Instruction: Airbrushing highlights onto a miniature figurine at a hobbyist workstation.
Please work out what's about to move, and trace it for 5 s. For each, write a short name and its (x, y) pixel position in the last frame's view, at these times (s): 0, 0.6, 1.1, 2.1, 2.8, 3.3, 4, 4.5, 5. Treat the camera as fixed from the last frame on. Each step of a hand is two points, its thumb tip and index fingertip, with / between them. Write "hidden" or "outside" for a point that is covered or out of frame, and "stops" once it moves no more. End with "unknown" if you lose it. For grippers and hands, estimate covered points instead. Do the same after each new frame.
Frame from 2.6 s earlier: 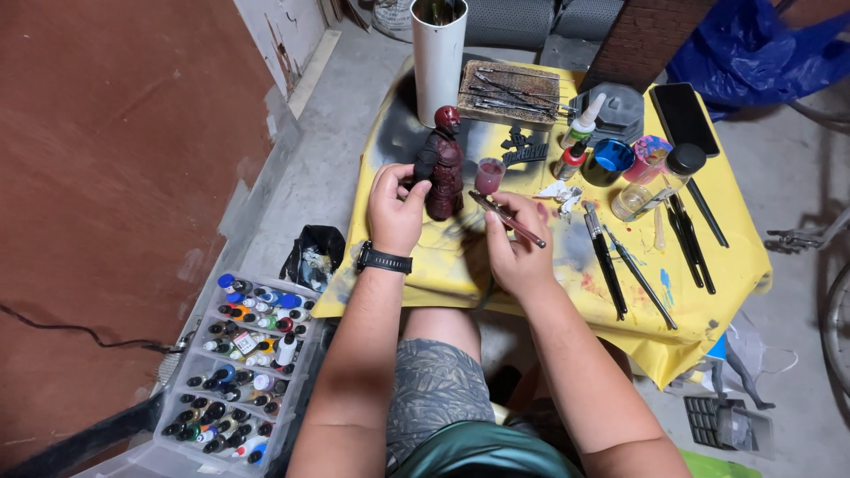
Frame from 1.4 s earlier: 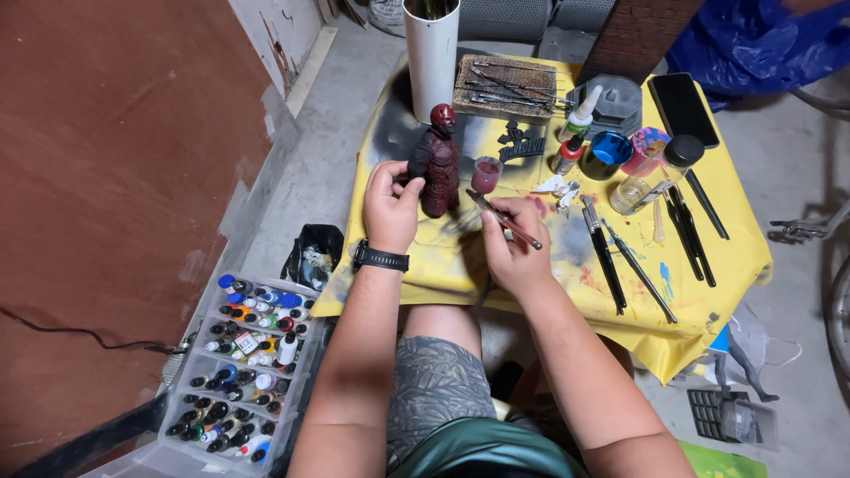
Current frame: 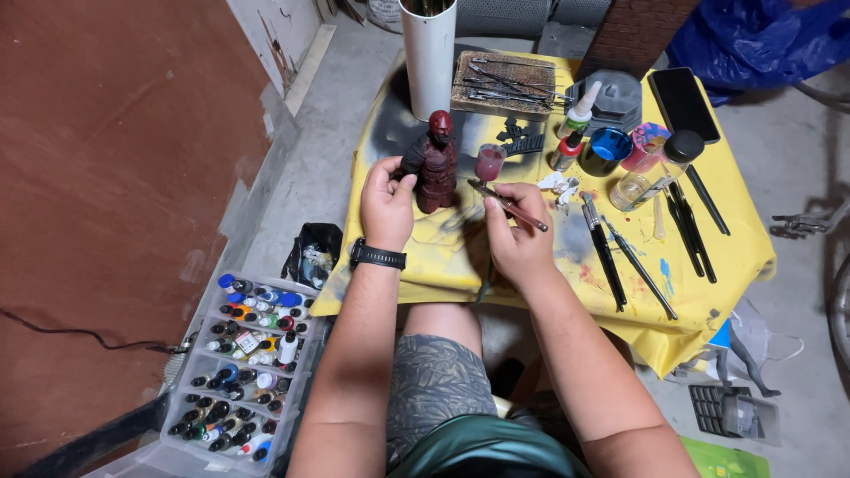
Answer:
red-handled airbrush with paint cup: (502, 202) (512, 212) (508, 213) (494, 221) (509, 224) (494, 229) (521, 215) (512, 209) (505, 207)
left hand: (411, 176)/(407, 159) (408, 174)/(407, 148) (409, 174)/(408, 148) (411, 175)/(410, 150) (405, 167)/(401, 142) (407, 173)/(408, 146) stops
right hand: (494, 197)/(501, 187) (504, 208)/(508, 194) (499, 209)/(507, 200) (485, 219)/(491, 209) (499, 218)/(502, 203) (479, 223)/(486, 213) (513, 210)/(520, 193) (500, 203)/(505, 188) (492, 198)/(500, 189)

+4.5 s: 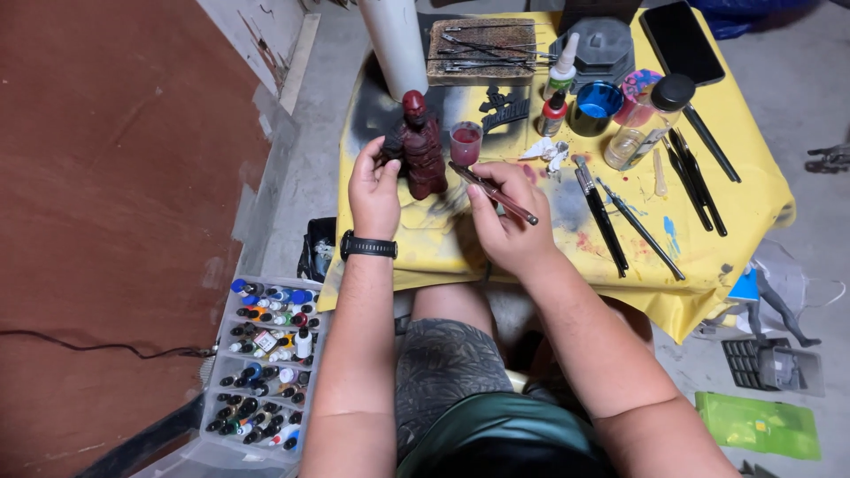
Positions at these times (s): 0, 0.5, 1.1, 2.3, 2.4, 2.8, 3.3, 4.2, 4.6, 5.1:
red-handled airbrush with paint cup: (487, 189) (480, 187) (479, 187) (484, 183) (473, 187) (470, 188) (475, 175) (526, 184) (528, 186) (514, 193)
left hand: (394, 163)/(383, 135) (396, 162)/(386, 138) (399, 163)/(390, 139) (402, 163)/(392, 143) (403, 163)/(392, 143) (403, 164)/(393, 144) (405, 167)/(394, 145) (391, 155)/(384, 125) (395, 155)/(390, 123) (416, 158)/(391, 122)
right hand: (475, 184)/(477, 168) (466, 180)/(473, 169) (465, 183)/(473, 173) (472, 175)/(481, 165) (460, 181)/(468, 170) (459, 184)/(467, 171) (460, 169)/(467, 159) (518, 177)/(524, 160) (517, 180)/(524, 161) (503, 188)/(506, 172)

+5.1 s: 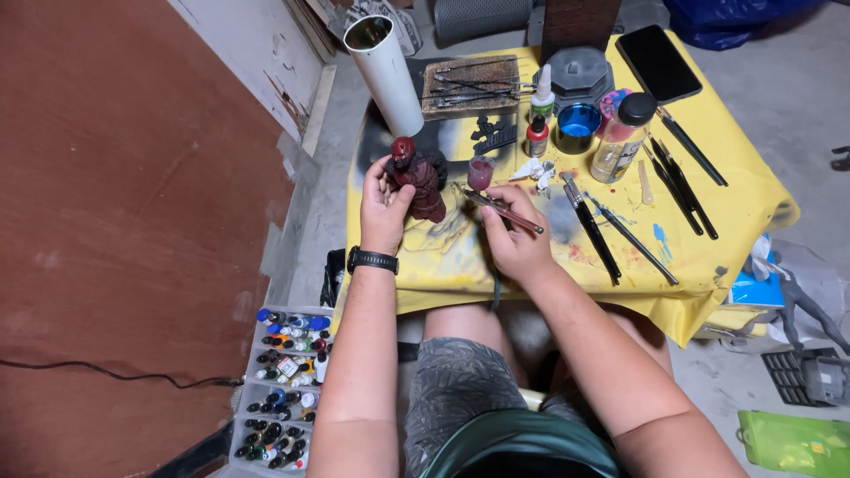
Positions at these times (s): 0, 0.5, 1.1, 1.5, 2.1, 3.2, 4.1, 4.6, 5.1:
red-handled airbrush with paint cup: (498, 208) (485, 216) (492, 209) (481, 220) (482, 214) (484, 230) (471, 241) (490, 222) (480, 222)
right hand: (487, 205)/(488, 190) (475, 211)/(479, 202) (483, 208)/(487, 197) (471, 220)/(475, 209) (472, 212)/(477, 201) (474, 229)/(478, 221) (458, 241)/(464, 231) (481, 218)/(483, 206) (473, 220)/(473, 205)

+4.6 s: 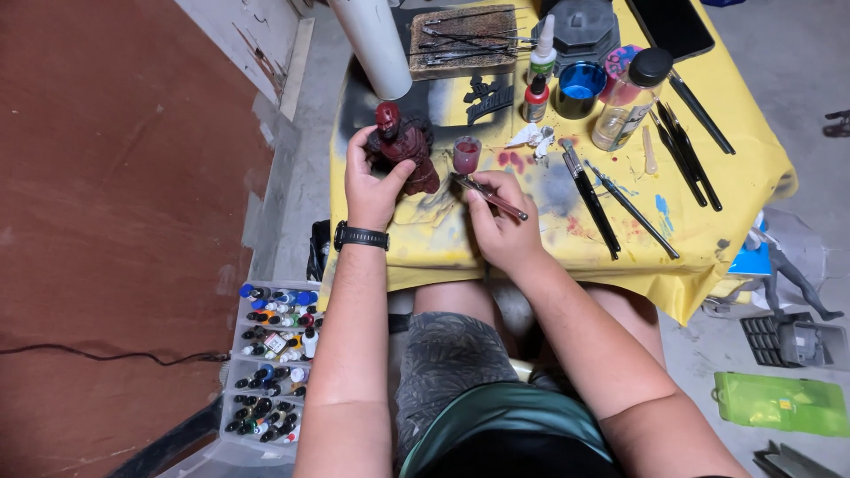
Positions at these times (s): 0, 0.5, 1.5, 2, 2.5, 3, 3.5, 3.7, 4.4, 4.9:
dark red and black figurine: (405, 149) (393, 146) (373, 145) (373, 143) (386, 146) (400, 143) (403, 142) (402, 138) (400, 135) (406, 142)
red-handled airbrush with paint cup: (485, 194) (474, 195) (442, 185) (435, 192) (499, 174) (509, 175) (507, 175) (506, 175) (501, 177) (491, 167)
left hand: (413, 161)/(374, 125) (407, 153)/(362, 128) (388, 143)/(350, 135) (389, 143)/(349, 135) (397, 154)/(352, 126) (410, 157)/(366, 119) (420, 163)/(367, 116) (434, 167)/(367, 114) (420, 157)/(367, 113) (420, 166)/(375, 119)
right hand: (475, 190)/(477, 176) (466, 192)/(467, 175) (430, 187)/(435, 176) (422, 196)/(426, 182) (487, 170)/(490, 151) (500, 168)/(503, 150) (495, 171)/(498, 153) (496, 170)/(499, 153) (492, 173)/(495, 154) (479, 161)/(480, 142)

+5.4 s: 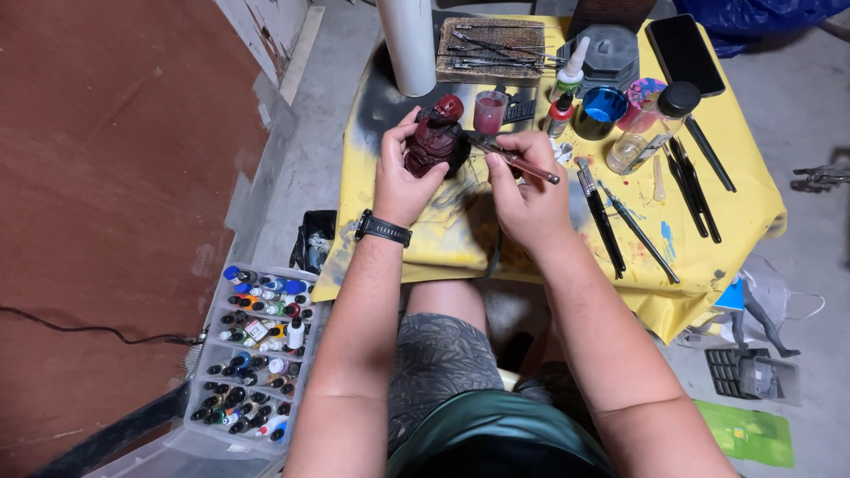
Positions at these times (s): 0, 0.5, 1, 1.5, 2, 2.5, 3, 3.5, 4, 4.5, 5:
red-handled airbrush with paint cup: (509, 157) (511, 156) (499, 161) (512, 162) (520, 162) (523, 163) (515, 164) (508, 169) (494, 166) (491, 166) (480, 170)
right hand: (498, 151)/(503, 140) (499, 149)/(507, 139) (486, 155)/(493, 144) (501, 155)/(508, 146) (509, 156)/(517, 146) (511, 159)/(519, 149) (504, 159)/(511, 149) (497, 160)/(499, 143) (483, 159)/(491, 146) (478, 162)/(485, 149) (468, 165)/(473, 153)

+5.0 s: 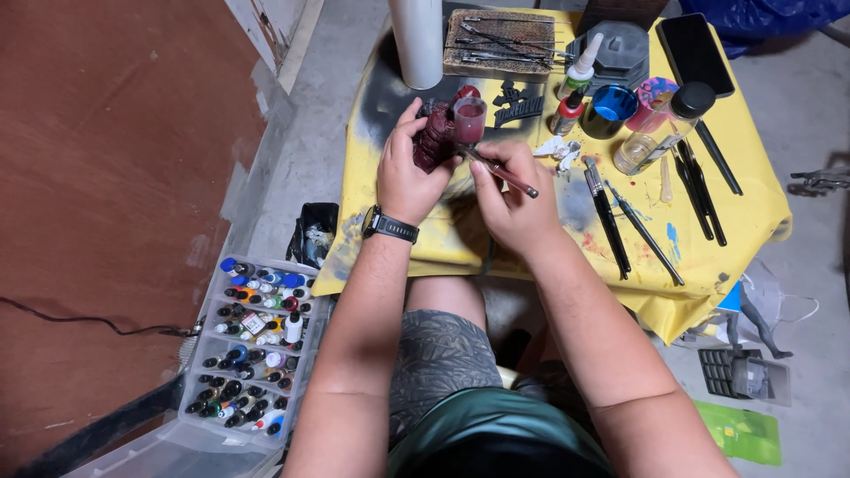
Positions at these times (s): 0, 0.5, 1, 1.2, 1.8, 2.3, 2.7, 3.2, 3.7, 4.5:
dark red and black figurine: (440, 131) (428, 120) (422, 114) (421, 116) (427, 129) stops
red-handled airbrush with paint cup: (490, 166) (541, 167) (535, 172) (536, 168) (524, 156) (518, 158) (506, 157) (497, 157) (509, 159) (516, 169)
left hand: (456, 162)/(426, 124) (439, 149)/(407, 117) (431, 139)/(410, 117) (418, 134)/(409, 116) (417, 144)/(414, 126) (418, 144)/(414, 126) (419, 145)/(416, 126) (421, 147)/(416, 129) (422, 150)/(416, 131) (422, 156)/(413, 128)
right hand: (478, 160)/(484, 148) (529, 161)/(535, 141) (523, 166)/(530, 148) (525, 163)/(530, 145) (512, 151)/(515, 135) (506, 155)/(512, 144) (493, 151)/(500, 139) (485, 152)/(491, 140) (495, 151)/(502, 140) (505, 161)/(509, 139)

